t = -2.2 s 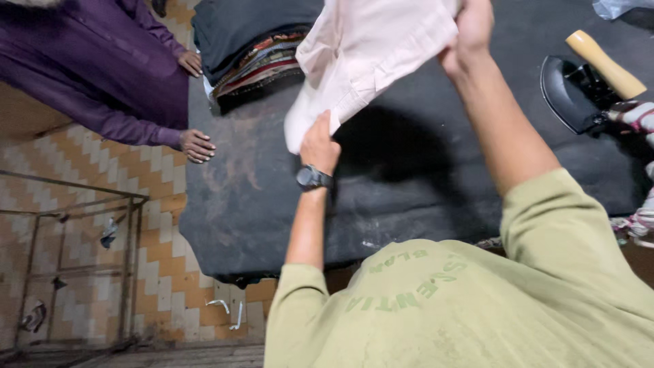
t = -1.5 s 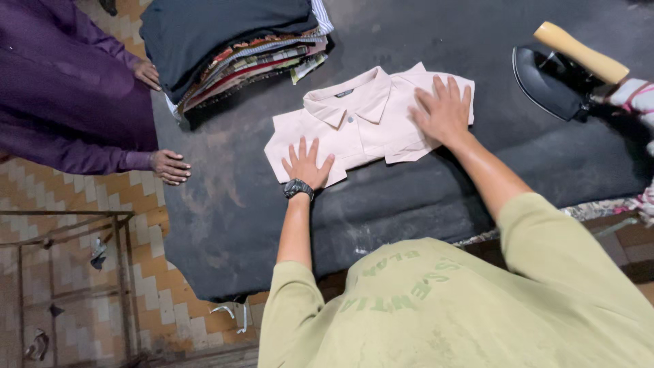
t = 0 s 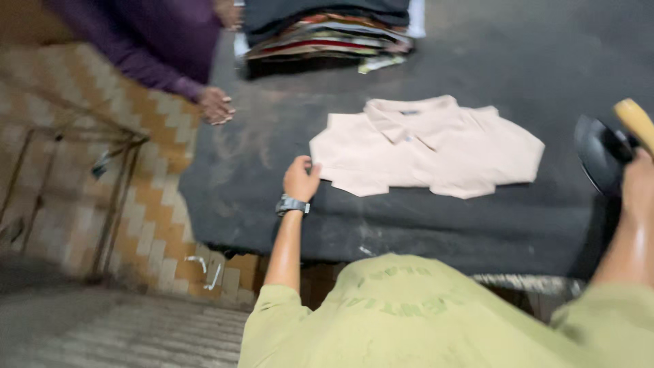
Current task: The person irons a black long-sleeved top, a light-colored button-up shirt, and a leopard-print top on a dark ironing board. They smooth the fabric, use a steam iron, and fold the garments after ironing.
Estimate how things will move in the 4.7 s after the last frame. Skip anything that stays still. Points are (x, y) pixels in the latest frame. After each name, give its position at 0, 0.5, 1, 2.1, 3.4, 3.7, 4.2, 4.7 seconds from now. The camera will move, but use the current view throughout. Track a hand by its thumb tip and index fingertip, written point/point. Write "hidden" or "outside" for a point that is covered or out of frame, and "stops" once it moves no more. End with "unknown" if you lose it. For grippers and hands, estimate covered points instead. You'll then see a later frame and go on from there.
pale pink collared shirt: (421, 151) (426, 149) (422, 149) (411, 153) stops
black steam iron with wooden handle: (613, 148) (574, 144) (508, 134) (448, 97) (451, 100) stops
left hand: (319, 164)/(309, 158) (417, 115)/(417, 106) (447, 102)/(453, 102) (391, 124)/(385, 116) (396, 127)/(385, 122) (379, 145)/(374, 119) (381, 151)/(385, 110) (377, 155)/(385, 113)
right hand: (636, 143)/(631, 145) (580, 152)/(600, 149) (513, 151)/(524, 142) (455, 106)/(474, 94) stops

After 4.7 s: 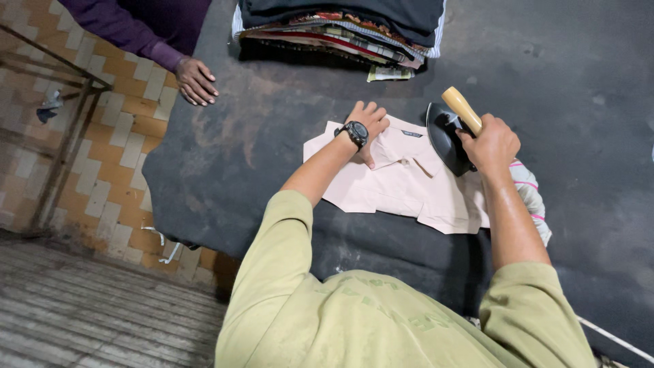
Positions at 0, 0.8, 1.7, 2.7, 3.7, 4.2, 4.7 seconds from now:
pale pink collared shirt: (403, 176) (405, 178) (405, 178) (405, 178) (416, 178) (424, 173) outside
black steam iron with wooden handle: (452, 133) (374, 132) (446, 205) (446, 202) (565, 196) stops
left hand: (367, 168)/(383, 125) (314, 182)/(307, 181) (295, 172)/(290, 171) (297, 169)/(291, 169) (317, 178)/(309, 178) (311, 147)/(296, 142) outside
right hand: (459, 133)/(481, 130) (378, 133)/(394, 120) (457, 229)/(460, 203) (452, 216)/(463, 194) (494, 207)/(516, 218) (537, 171)/(558, 159) unknown

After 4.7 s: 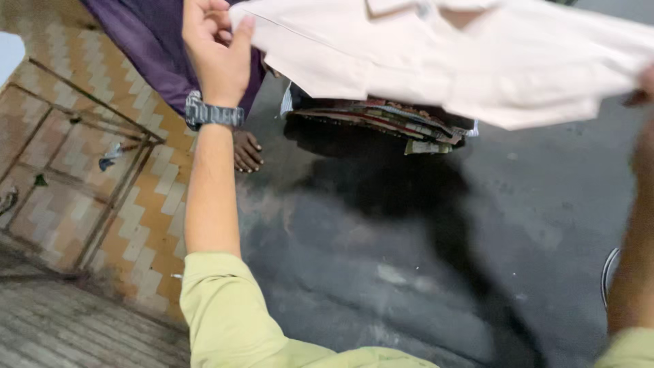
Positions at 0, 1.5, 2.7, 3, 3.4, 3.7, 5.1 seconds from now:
pale pink collared shirt: (450, 56) (386, 62) stops
black steam iron with wooden handle: (610, 278) hidden outside stops
leopard-print hooded top: hidden hidden outside outside outside outside (408, 287)
left hand: (252, 24)/(228, 15) (433, 300)/(427, 276) (409, 279)/(395, 261) (390, 271)/(379, 258) (387, 266)/(376, 253) (398, 262)/(390, 247) (346, 255)/(328, 252)

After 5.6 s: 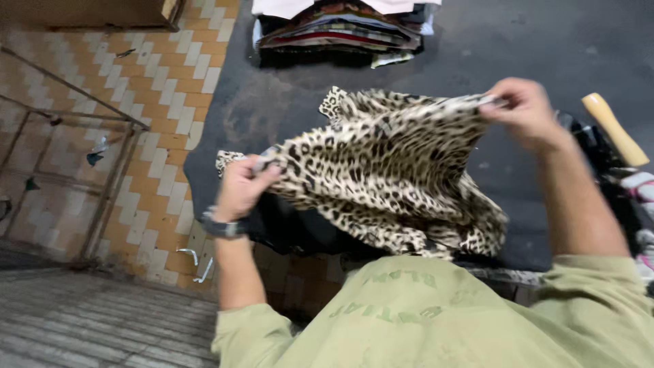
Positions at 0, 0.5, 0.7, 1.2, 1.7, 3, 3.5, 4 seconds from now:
leopard-print hooded top: (383, 169) (472, 89) (482, 83) (482, 131) (450, 172) (429, 187) (431, 180) (435, 174)
left hand: (278, 169)/(278, 170) (240, 12)/(245, 2) (272, 66)/(277, 58) (234, 101)/(232, 80) (294, 61)/(287, 44) (333, 255)/(323, 235) (339, 248)/(323, 232) (379, 130)/(378, 118)

